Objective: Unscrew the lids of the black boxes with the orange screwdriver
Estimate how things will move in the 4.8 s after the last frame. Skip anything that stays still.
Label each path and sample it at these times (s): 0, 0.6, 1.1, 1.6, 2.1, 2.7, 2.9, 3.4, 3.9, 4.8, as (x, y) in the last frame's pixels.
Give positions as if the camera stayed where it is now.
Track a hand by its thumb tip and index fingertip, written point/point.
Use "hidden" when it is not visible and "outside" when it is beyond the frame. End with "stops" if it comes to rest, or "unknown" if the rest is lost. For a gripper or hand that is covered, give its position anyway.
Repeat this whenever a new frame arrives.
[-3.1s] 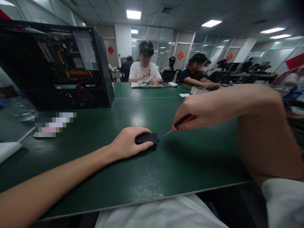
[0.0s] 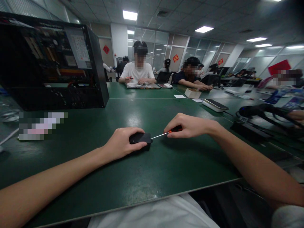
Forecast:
orange and black screwdriver: (170, 132) (162, 133) (158, 132) (157, 132) (156, 132) (154, 132) (154, 133) (150, 133) (152, 134) (152, 129)
black box lid: (141, 137) (141, 136) (144, 136) (143, 135) (144, 136) (143, 137) (143, 138) (141, 137) (142, 138) (128, 133)
left hand: (146, 144)/(145, 135) (143, 145)/(143, 132) (145, 143)/(143, 134) (144, 140)/(142, 133) (144, 142)/(143, 134) (143, 143)/(142, 135) (143, 143)/(142, 136) (141, 145)/(142, 136) (142, 143)/(142, 136) (130, 126)/(129, 129)
right hand: (168, 138)/(166, 139) (159, 139)/(156, 137) (158, 136)/(153, 133) (156, 137)/(152, 134) (157, 136)/(149, 133) (158, 136)/(147, 133) (158, 136)/(148, 133) (156, 136)/(145, 134) (157, 135)/(147, 133) (156, 131)/(150, 129)

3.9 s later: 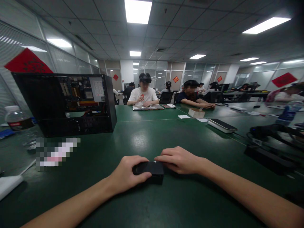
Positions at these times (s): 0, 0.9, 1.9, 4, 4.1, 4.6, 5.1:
orange and black screwdriver: (160, 161) (159, 155) (158, 154) (165, 159) stops
black box with circuit board: (150, 174) (148, 172) (148, 172) (212, 127) (223, 133) (227, 153) (227, 153)
black box lid: (150, 167) (136, 160) (137, 159) (152, 171) (153, 169) (160, 173) (176, 147)
left hand: (150, 174)/(150, 164) (138, 153)/(136, 155) (136, 155)/(137, 156) (150, 170)/(151, 170) (151, 168)/(150, 169) (154, 169)/(153, 166) (149, 162)/(149, 155)
right hand: (165, 163)/(155, 160) (164, 158)/(158, 155) (161, 155)/(156, 152) (207, 127)/(210, 126) (217, 131)/(225, 131) (180, 128)/(179, 131) (174, 140)/(172, 136)

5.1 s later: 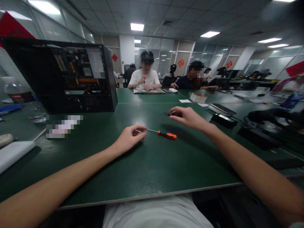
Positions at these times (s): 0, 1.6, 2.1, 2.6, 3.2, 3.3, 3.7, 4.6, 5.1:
orange and black screwdriver: (162, 134) (162, 134) (162, 134) (162, 134) (161, 133) (161, 133) (160, 132) (169, 118) (170, 117)
black box lid: (174, 115) (219, 116) (223, 117) stops
black box with circuit board: (258, 139) (258, 139) (245, 133) (229, 125) (149, 141) (149, 141) (154, 144) stops
black box lid: (260, 134) (260, 134) (247, 127) (230, 120) (147, 137) (147, 137) (154, 139) stops
left hand: (147, 135)/(147, 130) (148, 137)/(150, 139) (148, 138)/(149, 139) (147, 135)/(149, 135) (152, 141)/(153, 130) (152, 142)/(153, 132) (154, 145)/(155, 136) (156, 147)/(155, 139) (156, 146)/(155, 138)
right hand: (172, 118)/(171, 115) (212, 116)/(213, 115) unknown

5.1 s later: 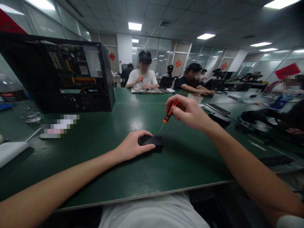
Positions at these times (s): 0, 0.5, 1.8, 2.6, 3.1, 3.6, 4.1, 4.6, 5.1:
orange and black screwdriver: (168, 117) (159, 118) (156, 120) (153, 122) (156, 119) (182, 129) (178, 133) (167, 136) (162, 135)
right hand: (170, 110)/(166, 109) (156, 119)/(150, 119) (157, 122)/(151, 125) (154, 123)/(145, 126) (153, 125)/(149, 125) (185, 133)/(177, 133) (177, 137)/(174, 136) (163, 141)/(171, 142) (160, 141)/(163, 141)

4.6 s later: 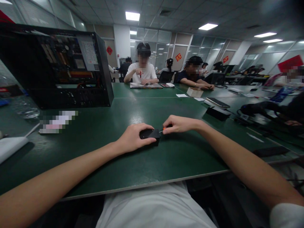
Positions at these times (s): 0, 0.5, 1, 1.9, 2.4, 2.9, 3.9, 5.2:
orange and black screwdriver: (165, 129) (161, 129) (163, 125) (155, 128) (157, 128) (162, 125) (156, 127) hidden
black box lid: (150, 133) (148, 133) (149, 132) (149, 134) (152, 136) (151, 135) (149, 132) (148, 125)
left hand: (155, 140)/(154, 131) (149, 140)/(147, 132) (149, 140)/(148, 131) (149, 140)/(148, 133) (150, 144)/(149, 134) (147, 144)/(148, 135) (146, 139)/(146, 131) (145, 128)/(144, 126)
right hand: (162, 134)/(170, 135) (159, 135)/(162, 135) (161, 131)/(163, 131) (157, 131)/(151, 130) (159, 132)/(152, 131) (162, 128)/(158, 126) (159, 130)/(152, 128) (158, 127)/(153, 125)

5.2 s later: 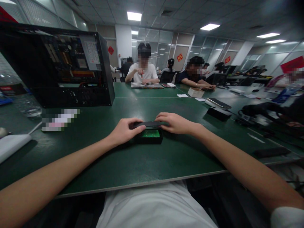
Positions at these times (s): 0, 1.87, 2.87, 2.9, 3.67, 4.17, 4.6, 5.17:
black box with circuit board: (150, 136) hidden (243, 128) stops
black box lid: (149, 124) (143, 130) (156, 135) (157, 134) (252, 119) (245, 123) stops
left hand: (146, 127)/(145, 125) (140, 122)/(142, 123) (150, 133)/(152, 126) (150, 133)/(152, 126) (148, 134)/(151, 131) (150, 134)/(152, 134) (151, 134)/(152, 135) (151, 136)/(152, 138)

